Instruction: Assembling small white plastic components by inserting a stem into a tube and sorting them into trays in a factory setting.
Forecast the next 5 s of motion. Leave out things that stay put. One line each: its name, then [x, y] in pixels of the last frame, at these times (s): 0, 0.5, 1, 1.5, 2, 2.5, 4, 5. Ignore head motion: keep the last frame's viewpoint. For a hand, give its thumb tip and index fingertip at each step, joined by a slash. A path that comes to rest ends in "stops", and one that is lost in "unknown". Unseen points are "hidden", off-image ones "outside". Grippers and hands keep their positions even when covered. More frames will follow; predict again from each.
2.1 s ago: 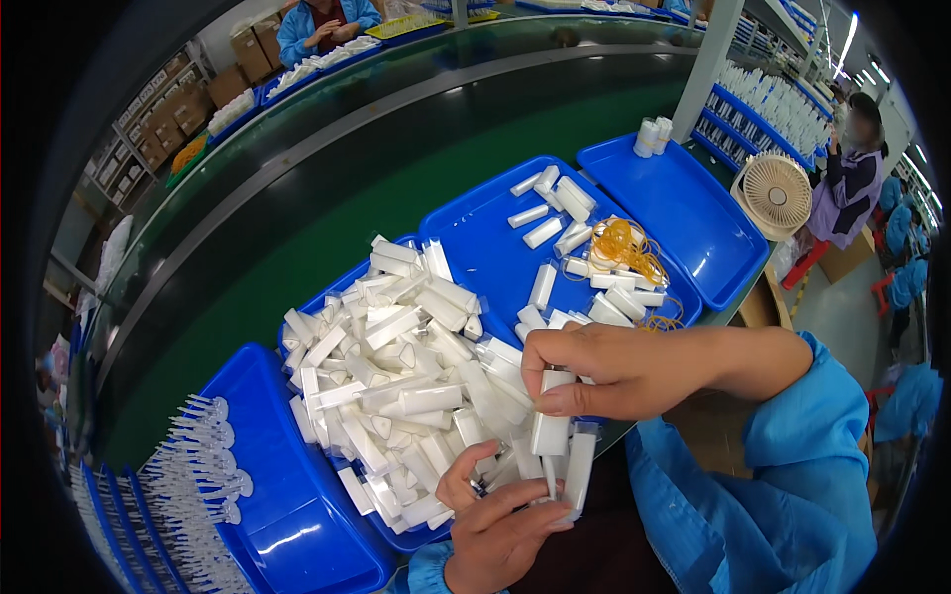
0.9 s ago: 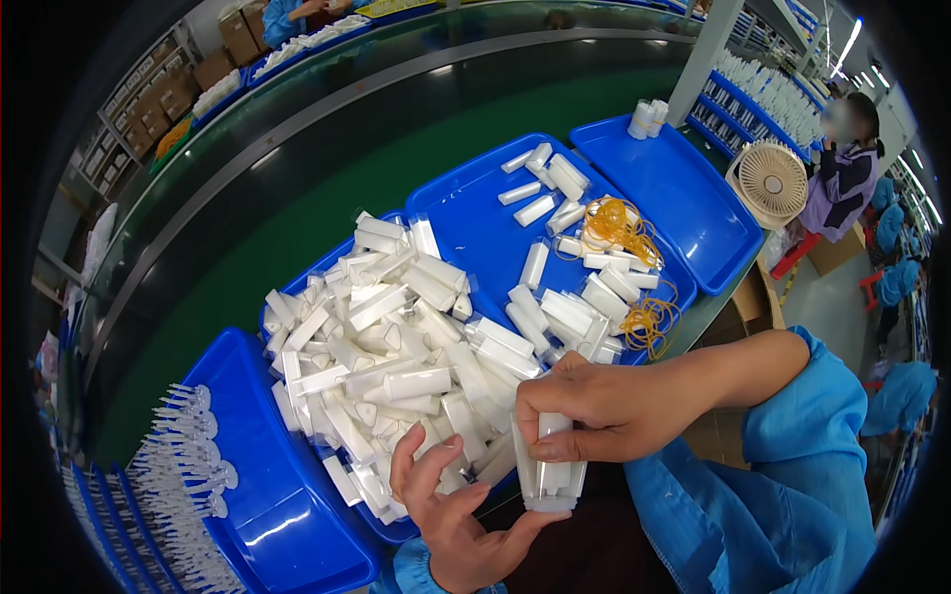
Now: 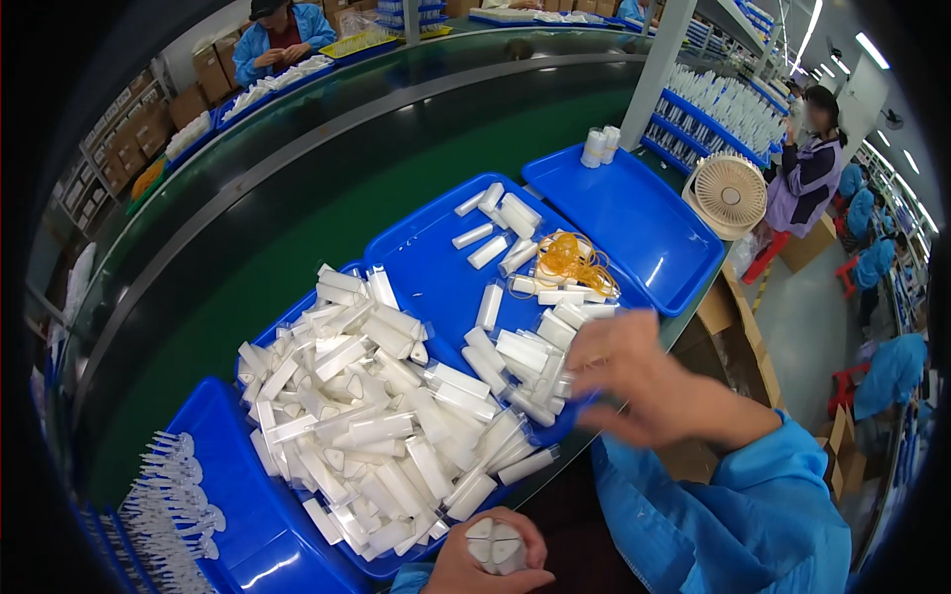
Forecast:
white pronged base with tubes: [495, 546] [497, 537] [471, 529] [444, 570] [422, 527] [426, 512] [352, 560] [577, 220]
yellow rubber band: hidden [623, 345] [526, 298] [520, 519] [499, 533] [412, 526] [420, 562] [566, 223]
left hand: [550, 582]/[535, 534] [551, 548]/[529, 537] [526, 527]/[506, 524] outside/[489, 577] [475, 531]/[351, 464] [478, 502]/[322, 485] [398, 539]/[259, 519] outside/[314, 577]
right hand: [584, 416]/[575, 396] [638, 357]/[645, 353] [553, 308]/[562, 307] [535, 476]/[537, 489] [607, 577]/outside [465, 543]/[404, 563] [571, 529]/[511, 524] [587, 233]/[581, 194]

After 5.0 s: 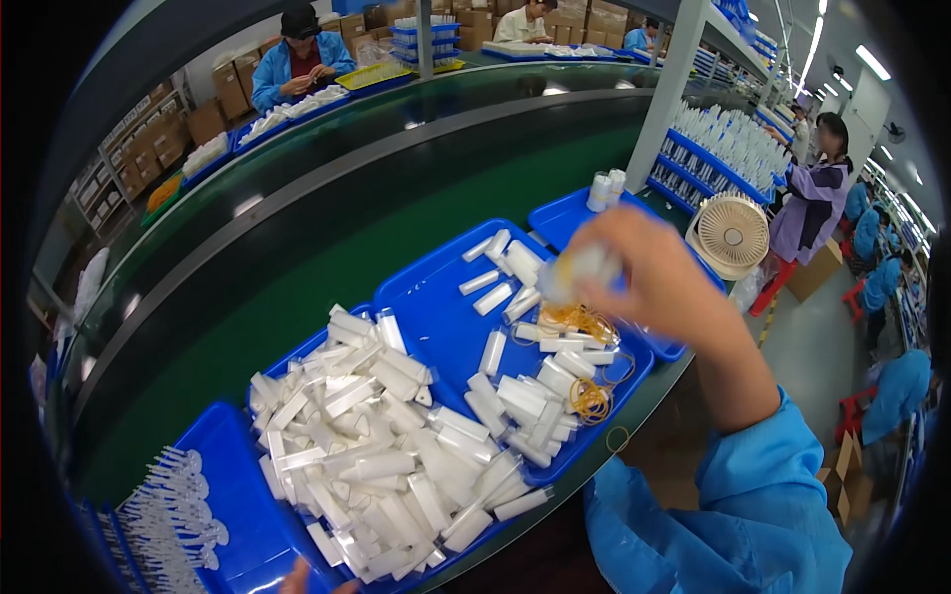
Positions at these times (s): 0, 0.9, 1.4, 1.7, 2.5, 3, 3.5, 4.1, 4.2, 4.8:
white pronged base with tubes: [580, 273] [582, 198] stops
white pronged base with tubes: hidden hidden [302, 588] [473, 563] [493, 533] [500, 538] [487, 534] [490, 535] [486, 535] [488, 522]
white triangular tube: [478, 282] [478, 282] [452, 284] [508, 450] [524, 467] [539, 479] [510, 510] stops
white triangular tube: [493, 298] [493, 298] [493, 298] [493, 298] [493, 298] [493, 298] [493, 298] [496, 307] [482, 301] [490, 427]
left hand: outside [217, 540]/[200, 527] outside [478, 586]/[466, 579] [495, 555]/[495, 547] [504, 556]/[501, 552] [493, 543]/[474, 522] [487, 557]/[464, 535] [483, 559]/[459, 534] [484, 544]/[484, 534]
right hand: [588, 287]/[584, 249] [506, 253]/[488, 233] [447, 297]/[431, 282] [494, 451]/[479, 440] [514, 474]/[518, 456] [528, 479]/[529, 471] [499, 514]/[499, 505] [508, 306]/[487, 300] [499, 301]/[482, 297] [475, 423]/[457, 412]

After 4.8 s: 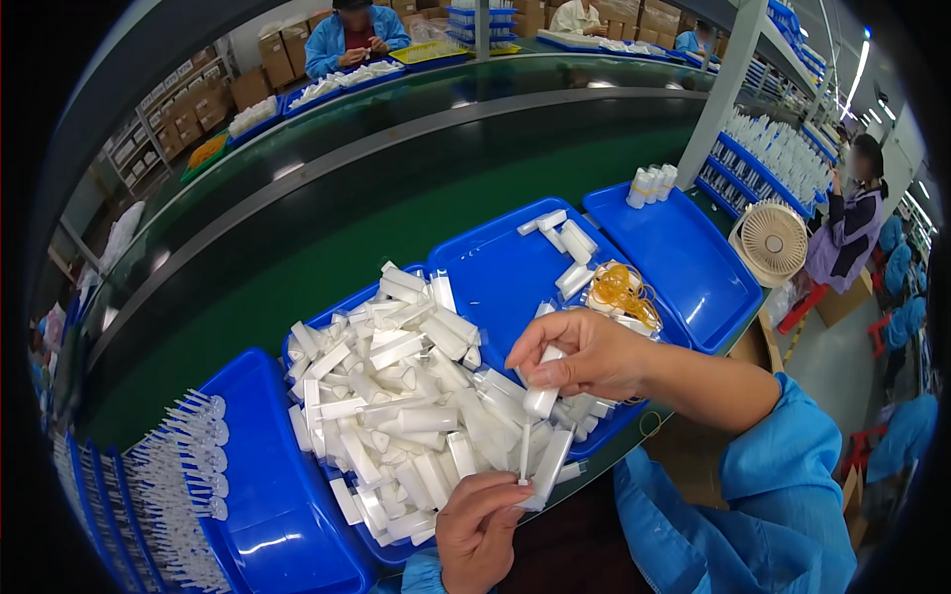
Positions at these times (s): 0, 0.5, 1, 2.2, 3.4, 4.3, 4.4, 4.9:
white pronged base with tubes: [529, 478] [536, 481] [539, 487] [524, 494] [550, 491] [526, 488] stops
white triangular tube: [548, 468] [553, 471] [566, 480] [548, 477] [574, 480] [554, 471] [558, 473] hidden
white triangular tube: [544, 383] [547, 400] [553, 461] [534, 471] hidden hidden hidden hidden
white triangular tube: [574, 279] [574, 279] [574, 279] [531, 325] [559, 422] [530, 471] [538, 472] [538, 471]
white triangular tube: hidden hidden hidden hidden [550, 277] [549, 276] [549, 276] [508, 301]
left hand: [522, 501]/[524, 491] [530, 498]/[532, 491] [534, 499]/[510, 475] [523, 527]/[511, 513] [542, 515]/[551, 513] [529, 510]/[510, 502] [535, 516]/[515, 506] [524, 522]/[517, 510]
right hand: [531, 376]/[512, 366] [533, 403]/[530, 393] [541, 473]/[547, 457] [518, 309]/[511, 296] [545, 419]/[546, 407] [534, 316]/[516, 290] [550, 284]/[547, 261] [507, 308]/[488, 262]

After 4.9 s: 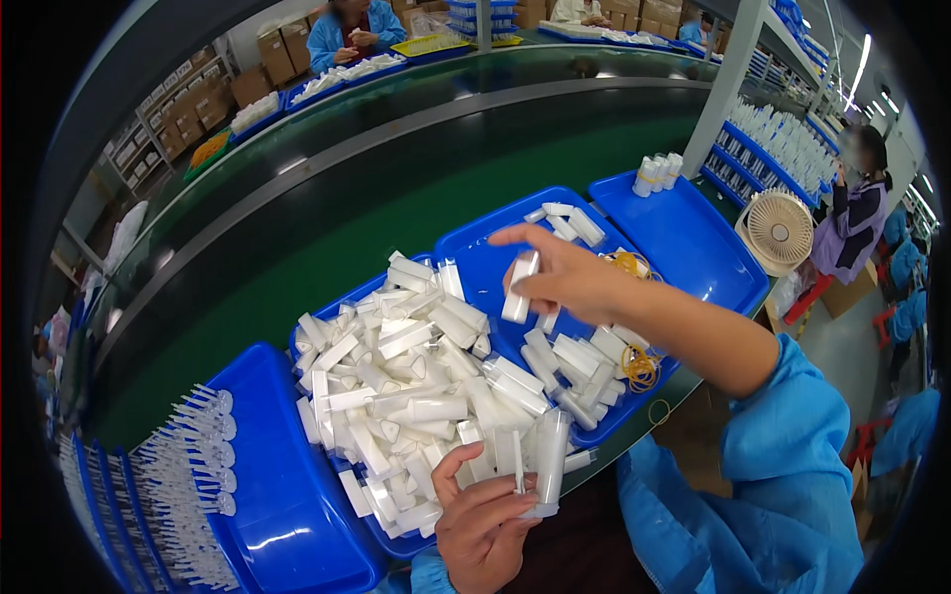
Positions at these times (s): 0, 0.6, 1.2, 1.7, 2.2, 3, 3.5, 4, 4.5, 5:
white pronged base with tubes: [538, 478] [551, 486] [579, 494] [582, 480] [548, 535] [511, 507] [483, 546] [398, 548] [538, 543] [636, 177]
white triangular tube: [551, 459] [570, 466] [599, 481] hidden hidden hidden hidden hidden hidden hidden
white triangular tube: [520, 287] [540, 401] [591, 433] [579, 464] hidden hidden hidden hidden hidden hidden
yellow rubber band: hidden hidden hidden hidden hidden hidden [594, 416] [512, 498] hidden hidden
left hand: [537, 511]/[529, 499] [543, 509]/[543, 502] [568, 526]/[567, 518] [567, 508]/[477, 478] [583, 574]/[581, 512] [560, 512]/[538, 498] [553, 546]/[487, 467] [494, 510]/[362, 445] [536, 539]/[470, 473] [253, 511]/[232, 483]
right hand: [517, 295]/[498, 249] [528, 378]/[492, 364] [561, 408]/[562, 413] [558, 462]/[554, 458] [576, 569]/[565, 558] [571, 369]/[579, 366] [674, 372]/[609, 371] [586, 460]/[513, 456] [544, 560]/[493, 541] [636, 178]/[632, 157]

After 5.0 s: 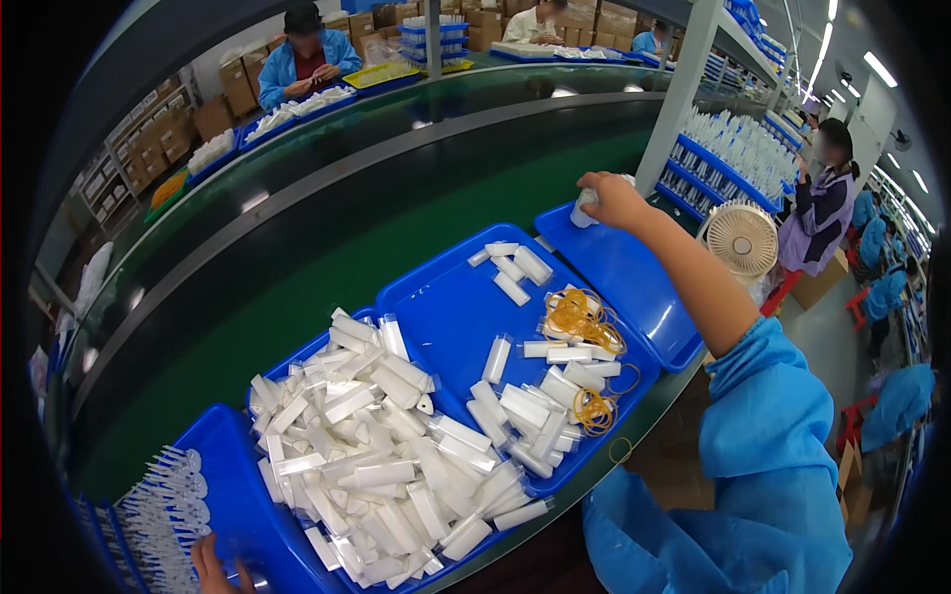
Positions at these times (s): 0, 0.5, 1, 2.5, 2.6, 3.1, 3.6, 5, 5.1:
white pronged base with tubes: [585, 208] [582, 214] [575, 225] stops
white pronged base with tubes: hidden hidden [217, 567] [501, 553] [505, 556] [491, 541] [474, 548] [485, 556] [487, 564]
white triangular tube: hidden hidden [481, 288] [518, 490] [529, 495] [507, 519] [487, 516] [515, 544] [520, 556]
white triangular tube: hidden hidden hidden [498, 342] [498, 342] [498, 342] hidden [491, 503] [499, 519]
left hand: [234, 563]/[211, 537] [198, 535]/[183, 516] [224, 585]/[211, 580] [499, 571]/[501, 568] [503, 574]/[505, 572] [497, 552]/[474, 533] [477, 563]/[456, 549] [475, 576]/[482, 569] [480, 581]/[486, 576]
right hand: [587, 207]/[582, 185] [541, 224]/[539, 199] [484, 302]/[477, 282] [515, 472]/[519, 463] [518, 479]/[521, 473] [501, 511]/[503, 501] [470, 405]/[461, 372] [527, 512]/[514, 520] [535, 521]/[523, 529]

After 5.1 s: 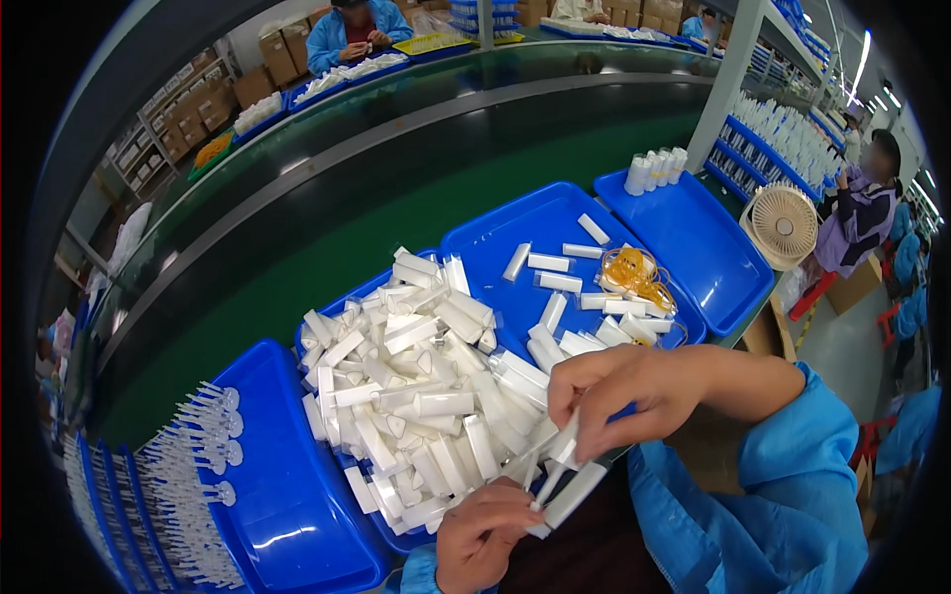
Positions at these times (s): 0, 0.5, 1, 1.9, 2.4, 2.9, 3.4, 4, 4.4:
white pronged base with tubes: [539, 502] [531, 501] [514, 488] [532, 481] [544, 485] [554, 494] [539, 499] [528, 491] [543, 483]
white triangular tube: [574, 495] [561, 497] [538, 464] hidden hidden hidden hidden hidden hidden
white triangular tube: [572, 435] [547, 481] [526, 464] [554, 463] [566, 474] [579, 476] hidden hidden hidden
white triangular tube: [548, 263] [548, 263] [548, 260] [546, 391] [558, 410] [571, 430] [554, 467] [541, 472] [565, 467]
white triangular tube: [559, 282] [559, 282] [559, 282] [559, 282] [559, 282] [559, 282] [559, 282] [550, 261] [533, 373]
left hand: [531, 520]/[537, 515] [540, 518]/[503, 467] [520, 513]/[497, 491] [530, 505]/[518, 497] [540, 507]/[540, 500] [545, 512]/[549, 507] [534, 509]/[516, 493] [530, 516]/[516, 505] [546, 511]/[541, 505]
right hand: [596, 452]/[583, 460] [570, 500]/[552, 500] [550, 275]/[539, 250] [537, 390]/[505, 365] [549, 418]/[555, 398] [562, 443]/[561, 429] [548, 476]/[533, 447] [558, 274]/[542, 247] [521, 363]/[487, 341]

